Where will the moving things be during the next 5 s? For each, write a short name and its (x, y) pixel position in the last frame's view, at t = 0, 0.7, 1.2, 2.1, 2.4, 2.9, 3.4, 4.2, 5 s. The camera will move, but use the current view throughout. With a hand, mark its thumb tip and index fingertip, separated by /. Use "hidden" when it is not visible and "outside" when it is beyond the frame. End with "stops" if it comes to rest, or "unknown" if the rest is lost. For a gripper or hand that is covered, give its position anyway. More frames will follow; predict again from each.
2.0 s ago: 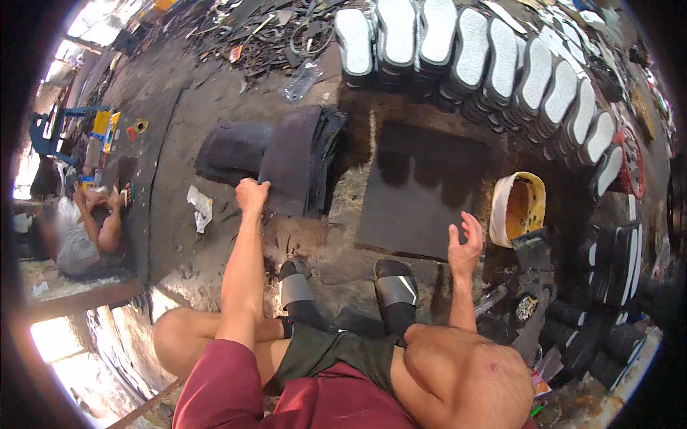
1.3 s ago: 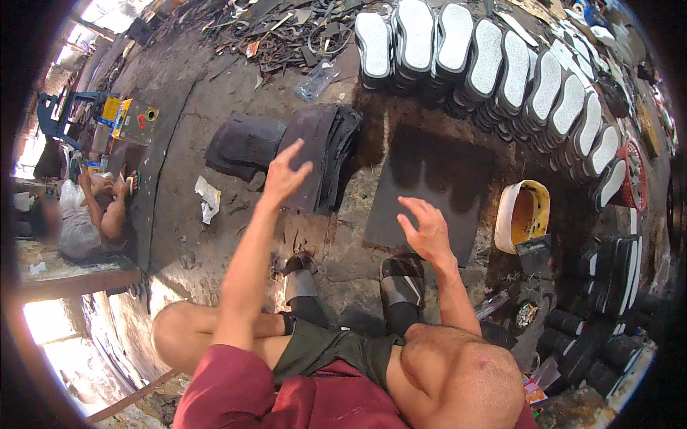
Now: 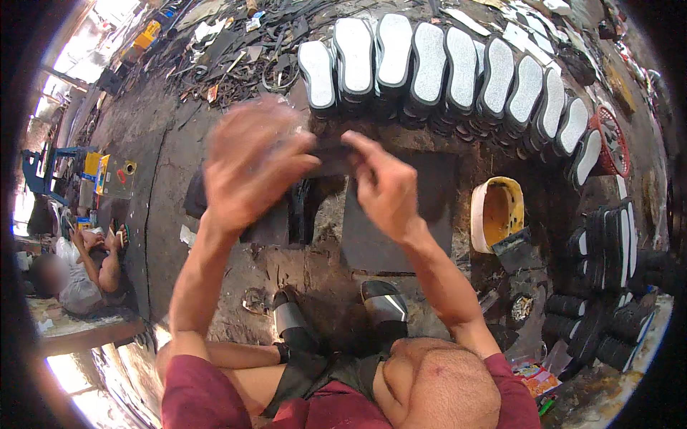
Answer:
dark rubber sheet: (322, 159) (394, 197) (393, 210) (396, 217) (401, 218) (375, 208) stops
black and white sandal sole: (354, 54) (354, 54) (353, 44) (510, 187) (516, 203) (444, 202) (401, 226) (398, 227) (406, 223)
left hand: (292, 166)/(294, 145) (232, 135)/(217, 125) (350, 79)/(361, 57) (377, 240)/(391, 216) (388, 197)/(389, 195) (381, 185)/(382, 198) (357, 243)/(347, 237) (355, 247)/(344, 244) (387, 247)/(392, 231)
right hand: (358, 161)/(350, 132) (458, 218)/(461, 207) (442, 214)/(446, 202) (542, 202)/(562, 189) (554, 229)/(574, 218) (489, 210)/(505, 196) (442, 217)/(451, 201) (433, 216)/(441, 202) (433, 211)/(447, 198)

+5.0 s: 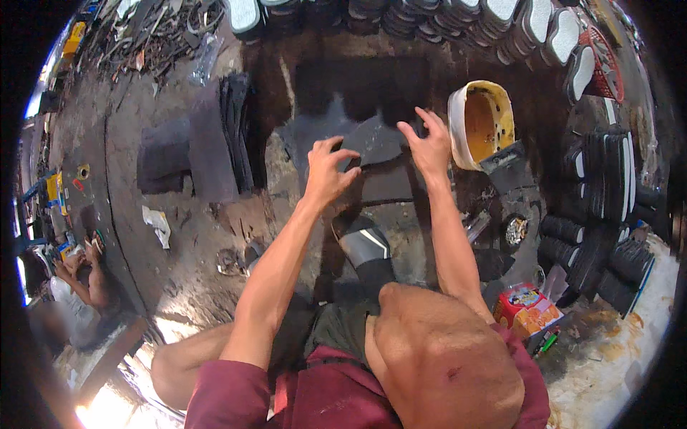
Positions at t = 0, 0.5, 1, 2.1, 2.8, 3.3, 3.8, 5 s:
dark rubber sheet: (338, 127) (378, 167) (345, 122) (352, 150) (352, 150) (352, 150) (357, 155) (354, 141)
black and white sandal sole: (372, 142) hidden hidden (350, 124) stops
black and white sandal sole: outside outside outside outside outside outside (486, 140) (355, 160)
left hand: (354, 173)/(357, 154) (326, 205)/(340, 189) (326, 175)/(339, 155) (248, 76)/(230, 59) outside (177, 31)/(183, 11) (321, 170)/(322, 156) (310, 173)/(298, 167)
right hand: (403, 125)/(418, 108) (425, 116)/(421, 98) (375, 176)/(385, 134) (413, 160)/(428, 138) (397, 157)/(400, 138) outside (539, 150)/(564, 136) (404, 147)/(416, 127)

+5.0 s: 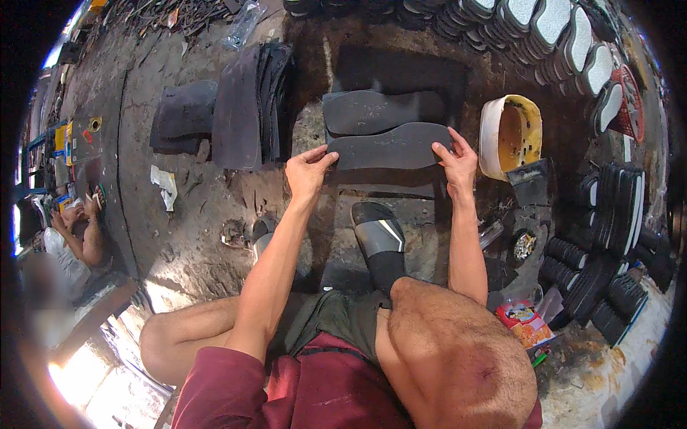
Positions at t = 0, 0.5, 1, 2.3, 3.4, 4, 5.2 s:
dark rubber sheet: (386, 131) (386, 131) (386, 131) (415, 125) (178, 112) stops
dark rubber sheet: (236, 109) (236, 109) (236, 109) (236, 109) (242, 66) (397, 122) (395, 129)
black and white sandal sole: (389, 148) (388, 148) (408, 147) hidden hidden hidden hidden
left hand: (336, 154)/(324, 147) (337, 154)/(325, 148) (378, 172)/(388, 154) (359, 145)/(376, 141) (294, 101)/(285, 97) (347, 2)/outside (203, 63)/(191, 49)
right hand: (433, 145)/(446, 128) (432, 147)/(447, 130) (430, 146)/(444, 131) (448, 139)/(482, 104) (382, 153)/(404, 109) (441, 132)/(452, 113) (465, 93)/(479, 69)

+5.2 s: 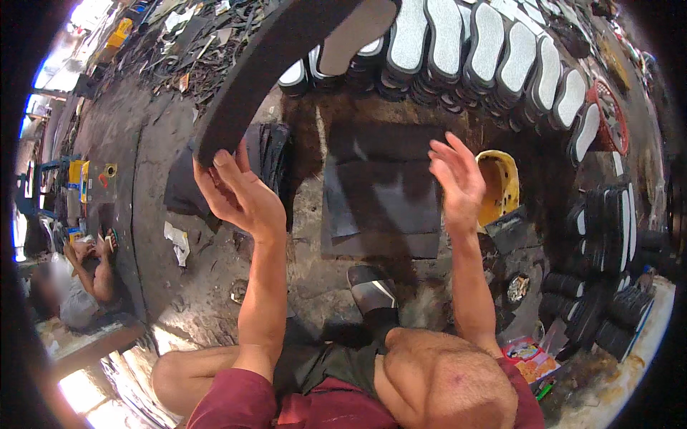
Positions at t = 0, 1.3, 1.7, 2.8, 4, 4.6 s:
dark rubber sheet: (382, 198) (382, 198) (382, 181) (371, 195) stops
black and white sandal sole: (268, 62) (468, 166) (479, 163) (394, 200) (388, 210) (395, 207)
black and white sandal sole: (354, 34) (307, 275) stops
left hand: (216, 159)/(205, 142) (367, 221)/(354, 183) (348, 182)/(345, 179) (332, 234)/(310, 217) (337, 218)/(329, 211) (370, 223)/(379, 207)
right hand: (434, 163)/(447, 137) (528, 169)/(550, 151) (539, 194)/(552, 185) (446, 202)/(454, 190) (427, 216)/(443, 203) (430, 214)/(446, 206)

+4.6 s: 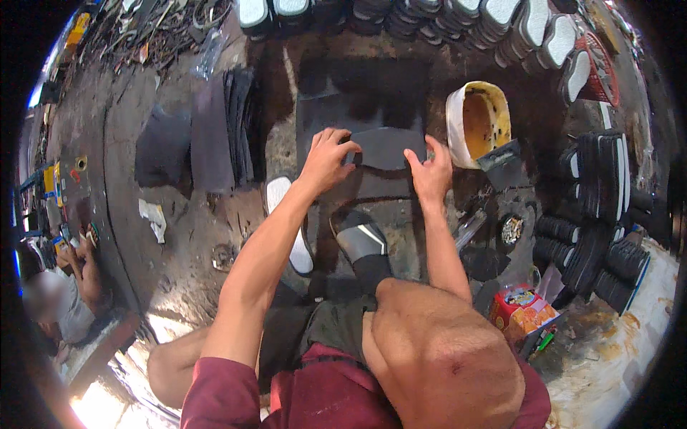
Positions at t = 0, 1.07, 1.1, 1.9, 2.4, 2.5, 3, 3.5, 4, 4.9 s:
dark rubber sheet: (360, 120) (362, 147) (365, 148) (355, 115) (357, 145) (349, 131) (337, 135) stops
black and white sandal sole: (376, 147) (360, 106) (361, 102) (329, 113) (305, 122) (337, 114) (341, 114) stops
black and white sandal sole: (290, 225) (290, 225) (284, 207) (356, 141) (377, 97) (388, 89) (365, 112) (351, 148) (351, 148) (370, 146)
left hand: (350, 163)/(358, 145) (305, 177)/(283, 167) (305, 188)/(270, 179) (305, 163)/(294, 151) (323, 166)/(321, 151) (318, 145)/(316, 139) (295, 118)/(302, 131) (302, 158)/(292, 154) (302, 159)/(292, 155) (344, 170)/(351, 148)
right hand: (415, 151)/(432, 142) (413, 143)/(424, 115) (425, 132)/(436, 106) (417, 124)/(422, 110) (463, 116)/(473, 99) (466, 113)/(474, 98) (440, 115)/(445, 101) (401, 137)/(410, 122) stops

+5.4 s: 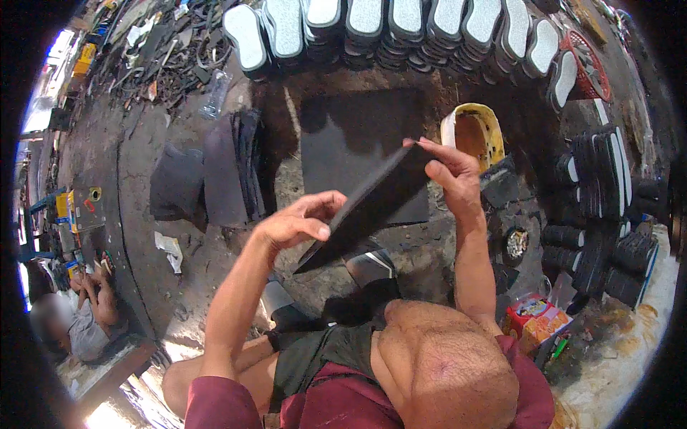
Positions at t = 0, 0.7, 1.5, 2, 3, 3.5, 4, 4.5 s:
dark rubber sheet: (367, 206) (359, 151) (185, 147) (172, 163) stops
dark rubber sheet: (222, 172) (222, 172) (222, 172) (232, 172) (356, 171) stops
black and white sandal sole: (324, 11) (324, 11) (324, 11) (324, 11) (324, 11) outside outside (446, 77)
left hand: (328, 236)/(348, 207) (360, 208)/(330, 167) (193, 192)/(195, 186) (217, 204)/(203, 203) (333, 41)/(341, 8) (317, 2)/outside outside (355, 190)/(345, 151)
right hand: (425, 168)/(416, 144) (385, 179)/(404, 128) (394, 146)/(407, 121) (386, 170)/(394, 147) (399, 154)/(416, 123) (347, 41)/(345, 29) (351, 33)/(349, 19) (505, 75)/(521, 53)

